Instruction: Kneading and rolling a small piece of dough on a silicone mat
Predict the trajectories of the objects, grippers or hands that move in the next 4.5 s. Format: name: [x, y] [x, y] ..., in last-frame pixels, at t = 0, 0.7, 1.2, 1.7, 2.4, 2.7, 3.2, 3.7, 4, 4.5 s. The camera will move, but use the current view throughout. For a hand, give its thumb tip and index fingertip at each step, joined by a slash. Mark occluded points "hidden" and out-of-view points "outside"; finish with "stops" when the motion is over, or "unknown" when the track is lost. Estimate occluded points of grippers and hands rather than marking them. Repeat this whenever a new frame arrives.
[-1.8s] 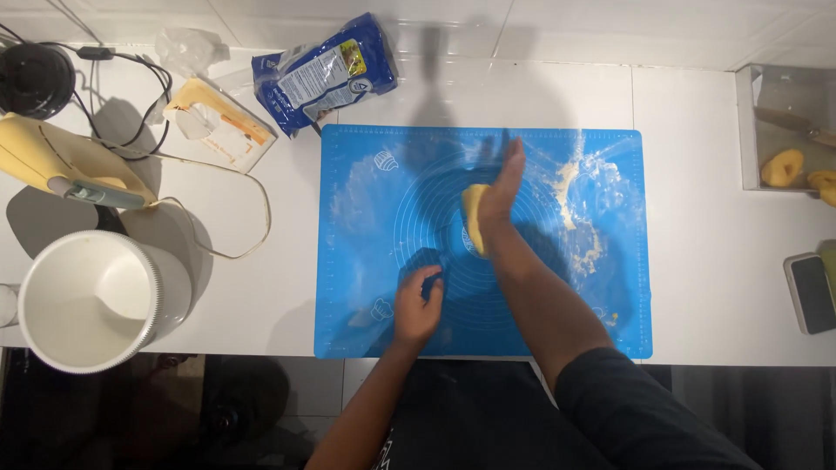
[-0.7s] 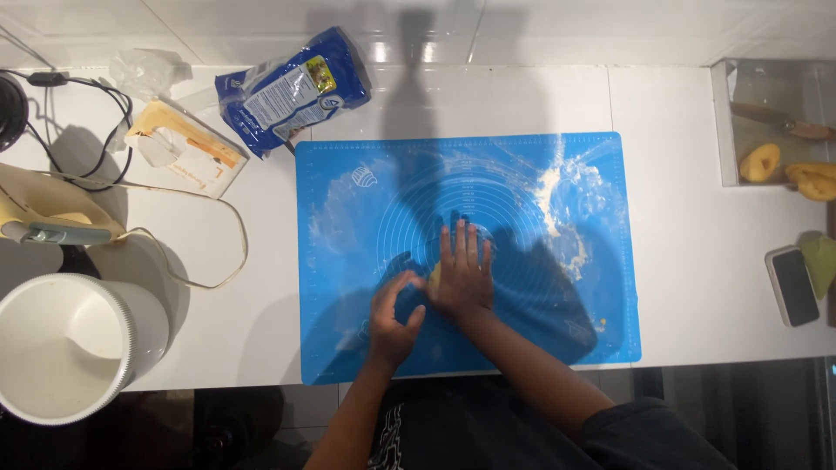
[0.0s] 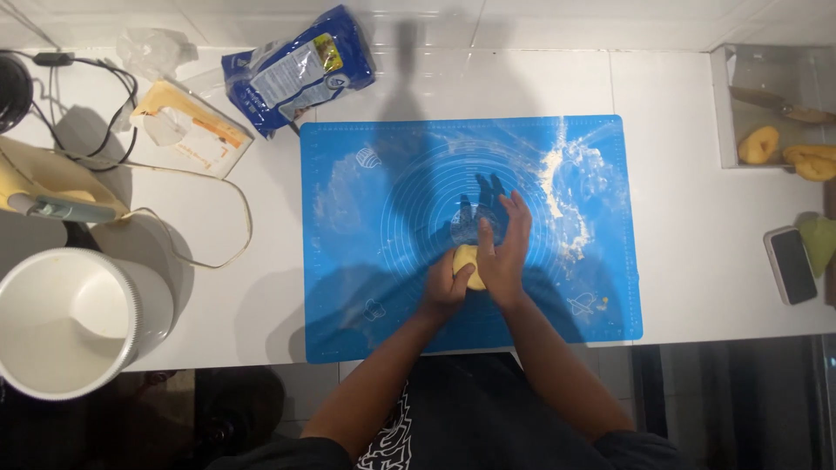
yellow dough piece: [469, 266] [468, 229] [467, 202] [490, 269] [470, 227] [487, 252] [479, 224] [485, 275] hidden hidden
left hand: [477, 260]/[472, 248] [452, 270]/[433, 227] [446, 218]/[432, 197] [477, 264]/[478, 232] [474, 260]/[448, 222] [389, 240]/[367, 212] [384, 274]/[369, 244] [428, 258]/[428, 235] [462, 259]/[460, 228] [532, 242]/[532, 194]
right hand: [491, 219]/[509, 197] [444, 261]/[463, 223] [454, 153]/[482, 117] [498, 279]/[508, 246] [473, 177]/[500, 145] [423, 244]/[448, 191] [468, 208]/[507, 177] [476, 312]/[478, 287] [455, 236]/[490, 206] [480, 181]/[494, 144]

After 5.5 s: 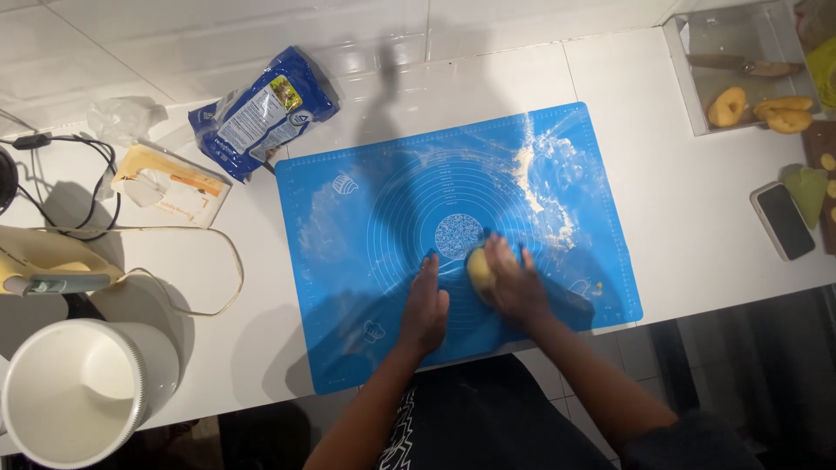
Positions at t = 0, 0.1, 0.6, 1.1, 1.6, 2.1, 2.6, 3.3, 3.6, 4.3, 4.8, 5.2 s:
yellow dough piece: [483, 273] [474, 255] [486, 285] [451, 224] [451, 224] [451, 224] [451, 224] [451, 224] [448, 227] [468, 279] [435, 211] [455, 262]
left hand: [443, 293]/[435, 258] [445, 296]/[434, 259] [447, 355]/[433, 314] [344, 361]/[305, 364] [327, 348]/[332, 363] [321, 361]/[323, 382] [332, 354]/[307, 347] [388, 314]/[335, 298] [431, 250]/[400, 222] [398, 313]/[398, 279] [443, 319]/[422, 282] [406, 318]/[400, 301]
right hand: [474, 284]/[480, 244] [463, 256]/[476, 216] [483, 296]/[483, 282] [535, 263]/[578, 229] [624, 285]/[629, 290] [633, 302]/[643, 302] [617, 287]/[638, 279] [466, 275]/[496, 231] [431, 244]/[431, 211] [411, 298]/[418, 251] [398, 159]/[422, 118] [425, 330]/[425, 291]

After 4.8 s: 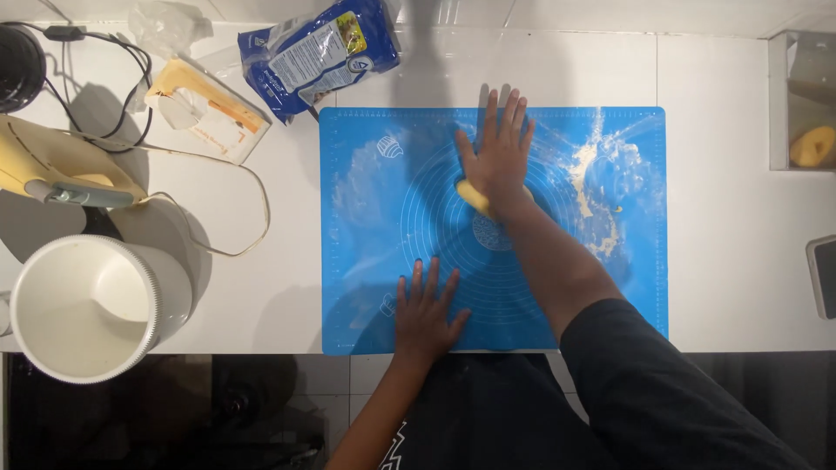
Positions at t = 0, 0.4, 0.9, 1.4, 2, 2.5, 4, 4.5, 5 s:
yellow dough piece: [485, 198] [495, 256] [500, 250] [505, 244] [512, 270] [526, 271] [500, 215] [487, 266] [485, 200]
left hand: [470, 312]/[456, 270] [434, 303]/[430, 284] [494, 285]/[481, 242] [471, 315]/[447, 259] [470, 319]/[437, 264] [473, 327]/[436, 261] [497, 326]/[457, 249] [486, 317]/[439, 259] [484, 346]/[437, 259]
right hand: [461, 135]/[497, 96] [451, 319]/[459, 280] [473, 254]/[486, 211] [449, 197]/[481, 162] [458, 307]/[463, 267] [473, 257]/[498, 224] [540, 216]/[560, 202] [459, 309]/[463, 280] [452, 158]/[482, 118]

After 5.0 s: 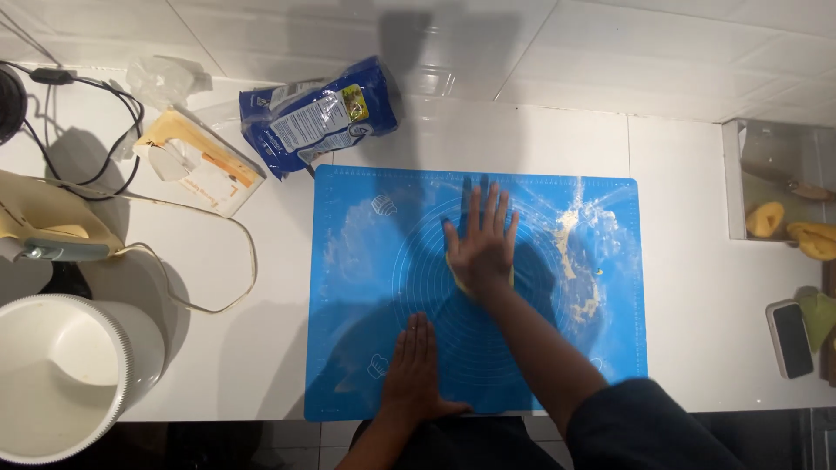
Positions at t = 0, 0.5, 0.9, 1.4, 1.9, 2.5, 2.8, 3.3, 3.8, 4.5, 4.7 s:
yellow dough piece: [478, 272] [484, 306] [494, 339] [492, 301] [489, 260] [485, 331] [456, 350] [460, 246] [502, 323] [471, 336] [453, 333]
left hand: [473, 414]/[430, 328] [470, 409]/[432, 326] [472, 414]/[430, 331] [447, 416]/[426, 332] [450, 399]/[421, 330] [448, 405]/[422, 335] [446, 401]/[403, 330] [450, 400]/[398, 322] [448, 405]/[401, 328] stops
right hand: [448, 230]/[477, 195] [435, 329]/[461, 276] [516, 294]/[550, 272] [460, 317]/[488, 285] [495, 184]/[518, 156] [508, 308]/[544, 280] [431, 373]/[467, 331] [435, 175]/[476, 148] [470, 350]/[497, 299] [458, 355]/[486, 318] [431, 330]/[445, 285]

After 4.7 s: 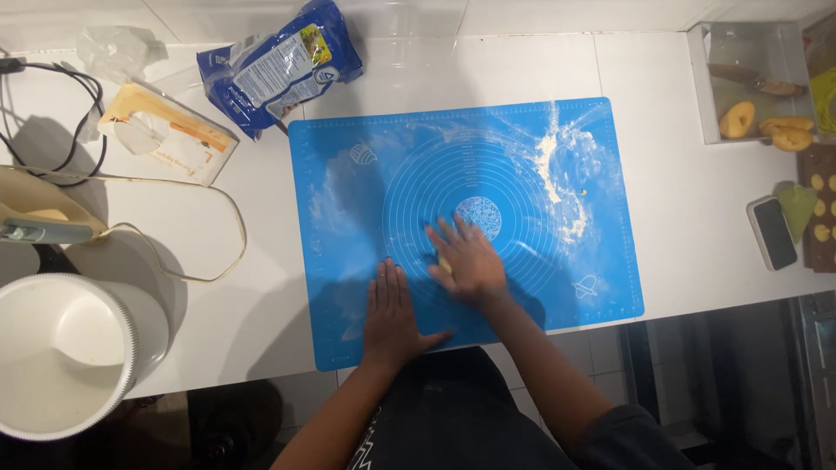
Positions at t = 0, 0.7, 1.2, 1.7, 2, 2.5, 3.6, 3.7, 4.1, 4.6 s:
yellow dough piece: [451, 265] [446, 174] [511, 225] [494, 276] [479, 261] [471, 184] [477, 266] [478, 274] [469, 169] [493, 262]
left hand: [454, 337]/[400, 267] [453, 328]/[395, 260] [452, 337]/[401, 267] [460, 333]/[412, 264] [466, 332]/[439, 257] [468, 323]/[431, 255] [450, 302]/[415, 256] stops
right hand: [429, 263]/[436, 219] [409, 101]/[435, 64] [487, 226]/[511, 196] [471, 293]/[491, 284] [458, 260]/[485, 225] [428, 137]/[461, 99] [448, 289]/[465, 248] [454, 267]/[472, 229] [453, 88]/[483, 56] [468, 296]/[471, 264]

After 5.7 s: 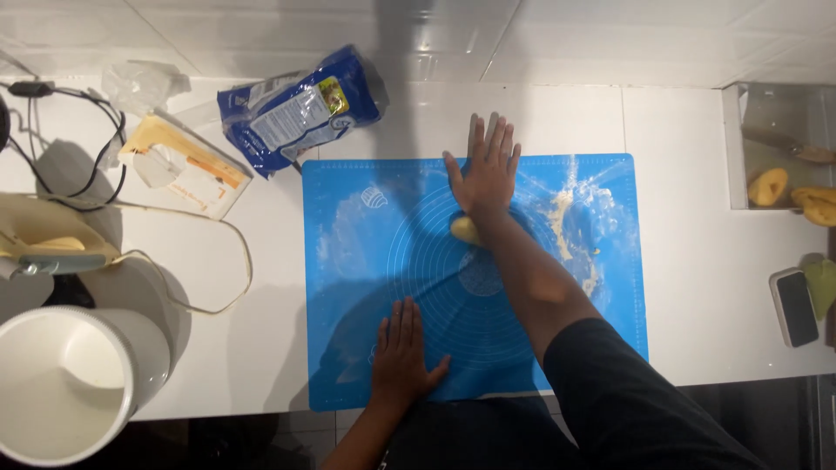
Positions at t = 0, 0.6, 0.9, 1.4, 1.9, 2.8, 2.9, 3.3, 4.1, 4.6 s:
yellow dough piece: [472, 231] [518, 274] [485, 300] [480, 343] [459, 230] [505, 302] [495, 310] [486, 317] [509, 293] [505, 314]
right hand: [448, 158]/[483, 122] [501, 273]/[522, 248] [450, 319]/[467, 287] [449, 342]/[479, 300] [442, 150]/[475, 118] [457, 303]/[481, 265] [469, 330]/[494, 297] [458, 310]/[494, 273] [458, 330]/[466, 291] [446, 327]/[473, 294]

